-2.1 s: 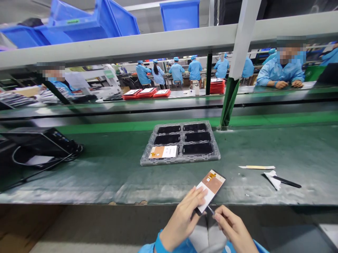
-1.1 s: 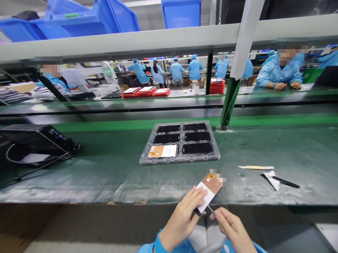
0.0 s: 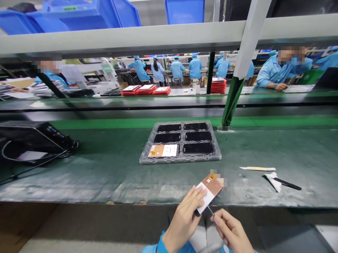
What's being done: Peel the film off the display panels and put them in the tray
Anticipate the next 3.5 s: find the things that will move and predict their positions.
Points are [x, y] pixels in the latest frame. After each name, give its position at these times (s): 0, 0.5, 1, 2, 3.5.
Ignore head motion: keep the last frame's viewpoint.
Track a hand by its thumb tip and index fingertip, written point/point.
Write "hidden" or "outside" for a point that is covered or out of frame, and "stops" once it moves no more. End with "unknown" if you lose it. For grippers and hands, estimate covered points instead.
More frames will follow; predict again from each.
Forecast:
metal tweezers: [213, 214] [213, 214] [213, 215] [214, 214] [237, 205]
left hand: [198, 207]/[206, 205] [200, 207]/[207, 204] [200, 207]/[208, 204] [200, 207]/[209, 203] [230, 191]/[231, 196]
right hand: [215, 215]/[214, 227] [216, 215]/[211, 226] [216, 217]/[212, 225] [216, 216]/[213, 226] [240, 208]/[233, 207]

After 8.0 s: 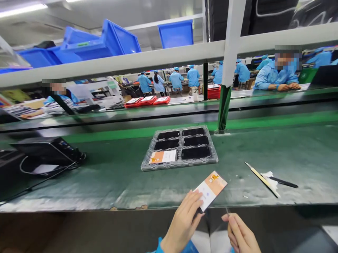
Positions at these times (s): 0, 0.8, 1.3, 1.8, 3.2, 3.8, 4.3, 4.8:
white and copper-backed display panel: [208, 191] [210, 196] stops
left hand: [201, 211]/[204, 203] [204, 216]/[209, 209] [204, 216]/[210, 210] [205, 218]/[212, 211] [207, 218]/[215, 210] [214, 222]/[216, 211] stops
right hand: [228, 216]/[221, 223] [212, 213]/[212, 221] [213, 213]/[213, 222] [217, 209]/[214, 216] [217, 208]/[214, 218] [216, 205]/[215, 217] [217, 210]/[215, 217] [217, 210]/[215, 217]

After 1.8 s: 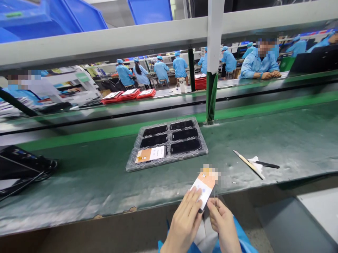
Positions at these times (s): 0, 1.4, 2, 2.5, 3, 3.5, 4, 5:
left hand: [197, 209]/[204, 201] [199, 209]/[206, 200] [205, 212]/[207, 201] [205, 212]/[207, 202] [204, 212]/[207, 201] [203, 212]/[207, 201] [203, 211]/[208, 201] [197, 208]/[205, 199]

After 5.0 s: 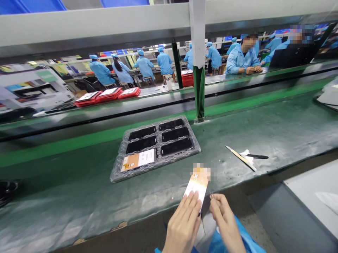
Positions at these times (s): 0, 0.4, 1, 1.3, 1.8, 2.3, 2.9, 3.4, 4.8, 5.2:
white and copper-backed display panel: [196, 188] [195, 189] [195, 189] [195, 190] [195, 189] [195, 190] [194, 190] [194, 190] [190, 188] [190, 189]
metal tweezers: [211, 199] [211, 204] [208, 203] [211, 207] [210, 207] [208, 205] [207, 205] [206, 205] [199, 206] [198, 207]
left hand: [194, 211]/[201, 200] [190, 210]/[200, 200] [191, 211]/[200, 200] [189, 212]/[199, 201] [188, 212]/[203, 201] [187, 212]/[197, 198] [187, 211]/[197, 194] [187, 211]/[194, 193] [185, 205]/[193, 194] [184, 206]/[192, 196]
right hand: [210, 199]/[207, 201] [211, 206]/[207, 204] [215, 206]/[209, 206] [207, 205]/[207, 211] [204, 207]/[211, 211] [207, 202]/[210, 214] [207, 205]/[211, 213] [206, 204]/[208, 212] [199, 206]/[199, 212] [199, 208]/[199, 215]

